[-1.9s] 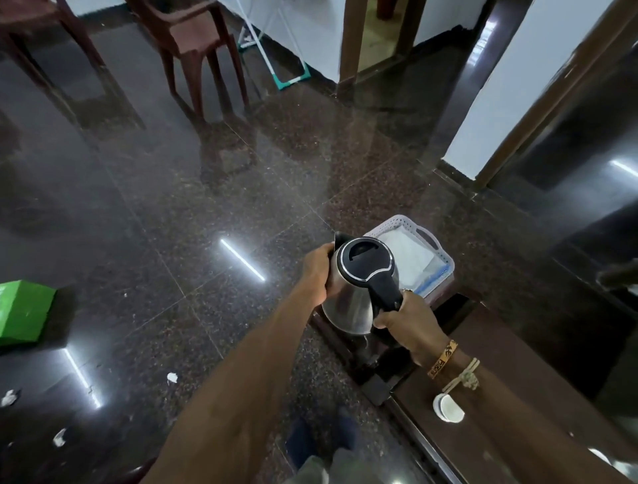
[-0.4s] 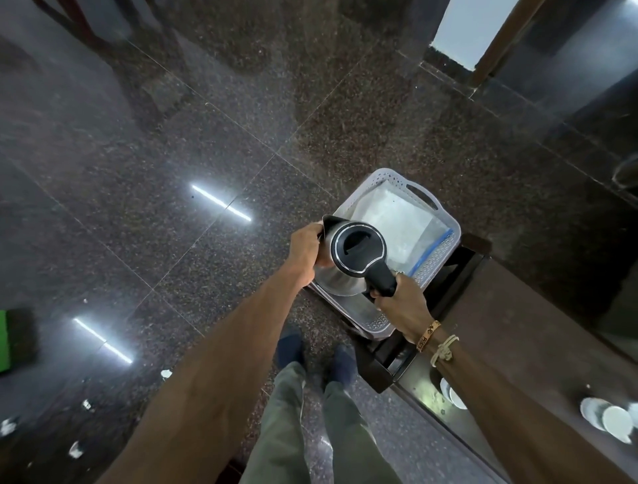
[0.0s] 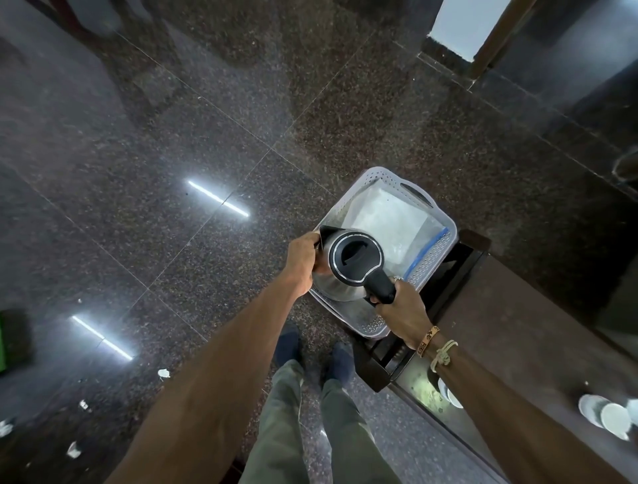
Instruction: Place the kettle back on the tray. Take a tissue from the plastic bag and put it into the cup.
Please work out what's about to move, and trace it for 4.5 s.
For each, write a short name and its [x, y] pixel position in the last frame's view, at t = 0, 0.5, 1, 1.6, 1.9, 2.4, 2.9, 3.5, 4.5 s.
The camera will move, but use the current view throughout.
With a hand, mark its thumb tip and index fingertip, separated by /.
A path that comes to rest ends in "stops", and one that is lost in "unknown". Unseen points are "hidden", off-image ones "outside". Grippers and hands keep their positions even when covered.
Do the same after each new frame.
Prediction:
left hand: [320, 239]/[332, 243] [325, 240]/[329, 244] [370, 192]/[364, 188] outside outside outside outside outside outside/[620, 299]
right hand: [374, 307]/[376, 298] [379, 306]/[380, 298] [418, 297]/[461, 265] outside outside outside outside outside outside

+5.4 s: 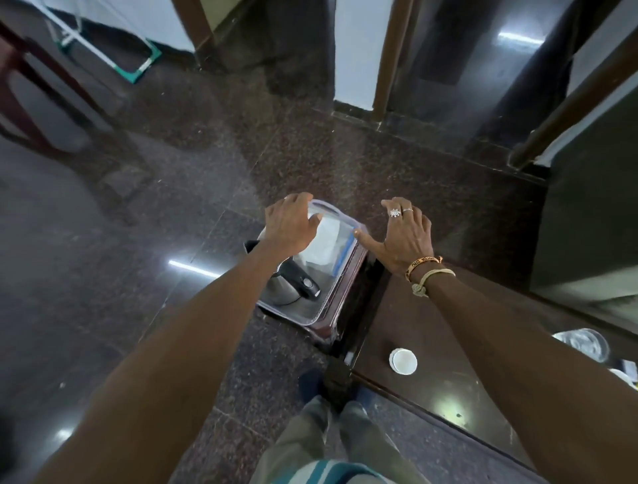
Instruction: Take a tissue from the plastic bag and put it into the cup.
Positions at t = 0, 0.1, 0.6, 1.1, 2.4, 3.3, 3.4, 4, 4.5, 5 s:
clear zip bag with blue seal: [327, 245] [327, 245] [327, 245] [327, 245] [314, 232] [317, 215] [320, 212] [355, 160] [390, 173] [403, 194]
stack of white tissues: [323, 242] [323, 242] [323, 242] [323, 242] [314, 234] [317, 218] [320, 215] [350, 168] [381, 180] [392, 201]
left hand: [318, 215]/[309, 198] [319, 220]/[309, 203] [322, 212]/[312, 199] [314, 218]/[308, 209] [310, 229]/[307, 219] [317, 206]/[324, 201] [319, 207]/[325, 202] [339, 158]/[341, 154] [361, 168]/[369, 163] [380, 183]/[388, 177]
right hand: [356, 231]/[385, 205] [351, 238]/[376, 213] [353, 218]/[370, 202] [332, 230]/[342, 220] [344, 236]/[341, 229] [343, 208]/[338, 201] [348, 208]/[341, 196] [376, 167]/[370, 163] [383, 194]/[401, 166] [405, 197]/[409, 196]

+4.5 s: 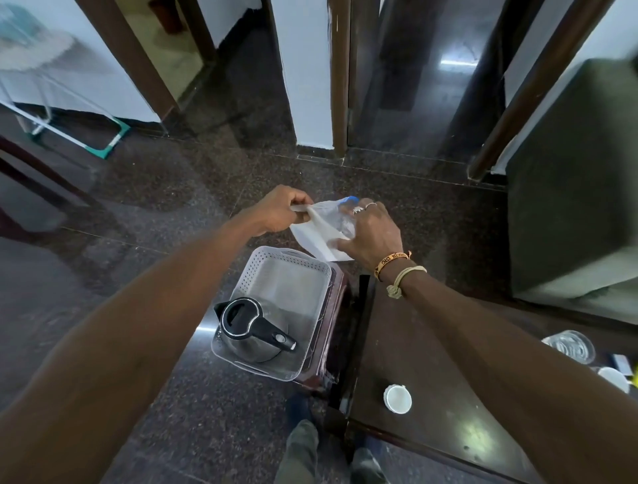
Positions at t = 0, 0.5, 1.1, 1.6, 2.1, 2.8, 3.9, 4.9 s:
clear zip bag with blue seal: [326, 229] [339, 244] [344, 256] [340, 233] [340, 223] [317, 206] [279, 272] [286, 279]
stack of white tissues: [322, 234] [335, 250] [340, 260] [337, 230] [356, 220] [443, 208] [297, 287] [296, 291]
left hand: [308, 221]/[315, 216] [328, 233]/[334, 225] [331, 235]/[333, 219] [309, 220]/[306, 222] [303, 213]/[305, 211] [288, 208]/[288, 199] [252, 268]/[252, 254] [260, 278]/[264, 268]
right hand: [332, 243]/[345, 213] [353, 243]/[358, 239] [348, 249]/[368, 259] [359, 223]/[358, 222] [375, 211]/[383, 216] [445, 229]/[436, 224] [309, 283]/[317, 291] [309, 287]/[316, 295]

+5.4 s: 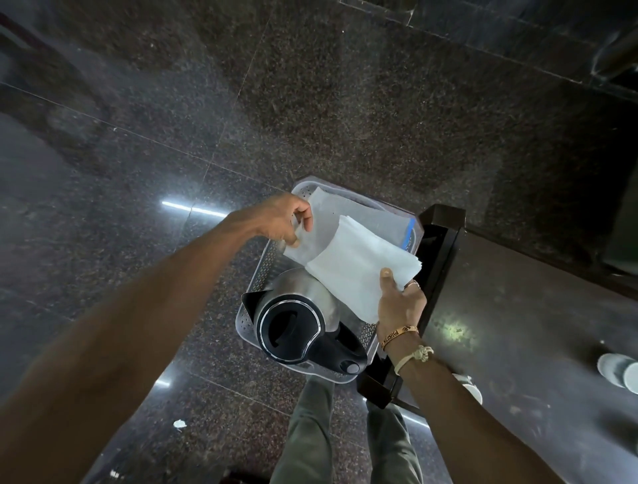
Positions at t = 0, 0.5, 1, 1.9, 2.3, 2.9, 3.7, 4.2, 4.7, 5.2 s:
clear zip bag with blue seal: [345, 228] [346, 231] [332, 233] [355, 258] [355, 258] [355, 258] hidden hidden hidden hidden
stack of white tissues: [362, 265] [357, 259] [357, 241] [428, 205] [618, 257] outside outside outside outside outside
left hand: [295, 248]/[307, 231] [301, 245]/[310, 231] [308, 258]/[316, 223] [415, 173]/[395, 176] [619, 229]/[574, 197] outside outside outside outside outside
right hand: [383, 270]/[384, 279] [383, 258]/[391, 262] [381, 234]/[382, 238] [426, 216]/[441, 202] [634, 300]/outside outside outside outside outside outside

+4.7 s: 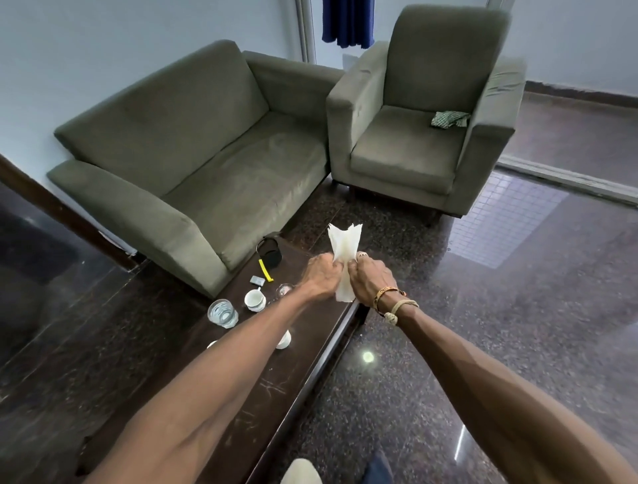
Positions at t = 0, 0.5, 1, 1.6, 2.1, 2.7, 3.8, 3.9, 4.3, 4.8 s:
stack of white tissues: [345, 257] [321, 239] [293, 228] [268, 234] [260, 230] [263, 239] stops
left hand: [338, 257]/[335, 269] [315, 239]/[315, 249] [292, 230]/[292, 235] [268, 242]/[266, 242] [259, 240]/[256, 241] [267, 251]/[260, 255] [267, 251]/[263, 253] [268, 251]/[262, 253] [263, 248]/[259, 251] [260, 248]/[247, 245]
right hand: [352, 258]/[355, 270] [326, 241]/[329, 250] [297, 228]/[301, 233] [273, 232]/[279, 235] [269, 237]/[273, 238] [270, 242]/[279, 244] [273, 241]/[279, 242] [274, 242]/[279, 243] [273, 241]/[278, 243] [270, 236]/[275, 229]

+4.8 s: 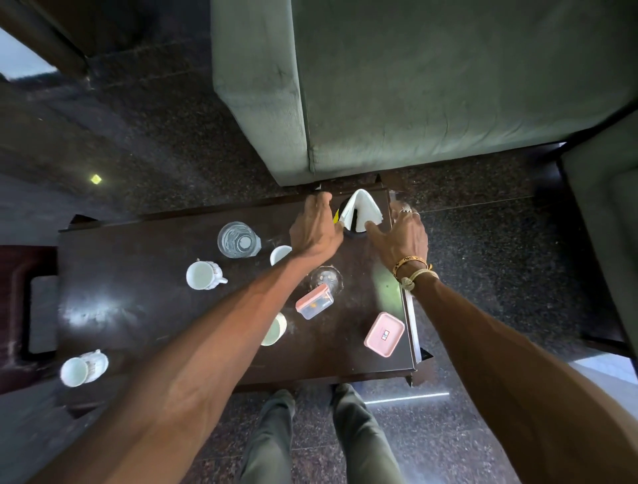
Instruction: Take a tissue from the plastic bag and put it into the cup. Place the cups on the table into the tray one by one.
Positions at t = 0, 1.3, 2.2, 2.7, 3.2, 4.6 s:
left hand: [340, 224]/[328, 200] outside outside outside unknown

